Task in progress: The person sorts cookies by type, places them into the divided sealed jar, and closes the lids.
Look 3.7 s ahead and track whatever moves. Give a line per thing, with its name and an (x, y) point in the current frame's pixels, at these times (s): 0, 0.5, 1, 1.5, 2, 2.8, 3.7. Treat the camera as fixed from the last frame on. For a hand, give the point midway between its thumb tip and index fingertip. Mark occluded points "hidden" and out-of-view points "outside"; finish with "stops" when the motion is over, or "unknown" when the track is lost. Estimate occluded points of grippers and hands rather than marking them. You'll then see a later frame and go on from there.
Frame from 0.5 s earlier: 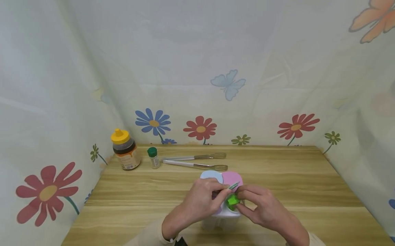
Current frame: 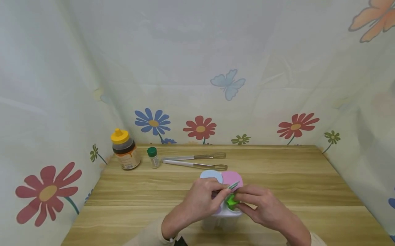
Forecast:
mint green jar lid: (233, 186) (233, 187) (234, 188) (234, 190) (235, 195) (235, 201) (237, 203)
left hand: (227, 188) (227, 189) (227, 190) (227, 192) (228, 197) (232, 206) (232, 207)
right hand: (228, 202) (228, 202) (230, 203) (233, 199) (239, 197) (235, 193) (235, 192)

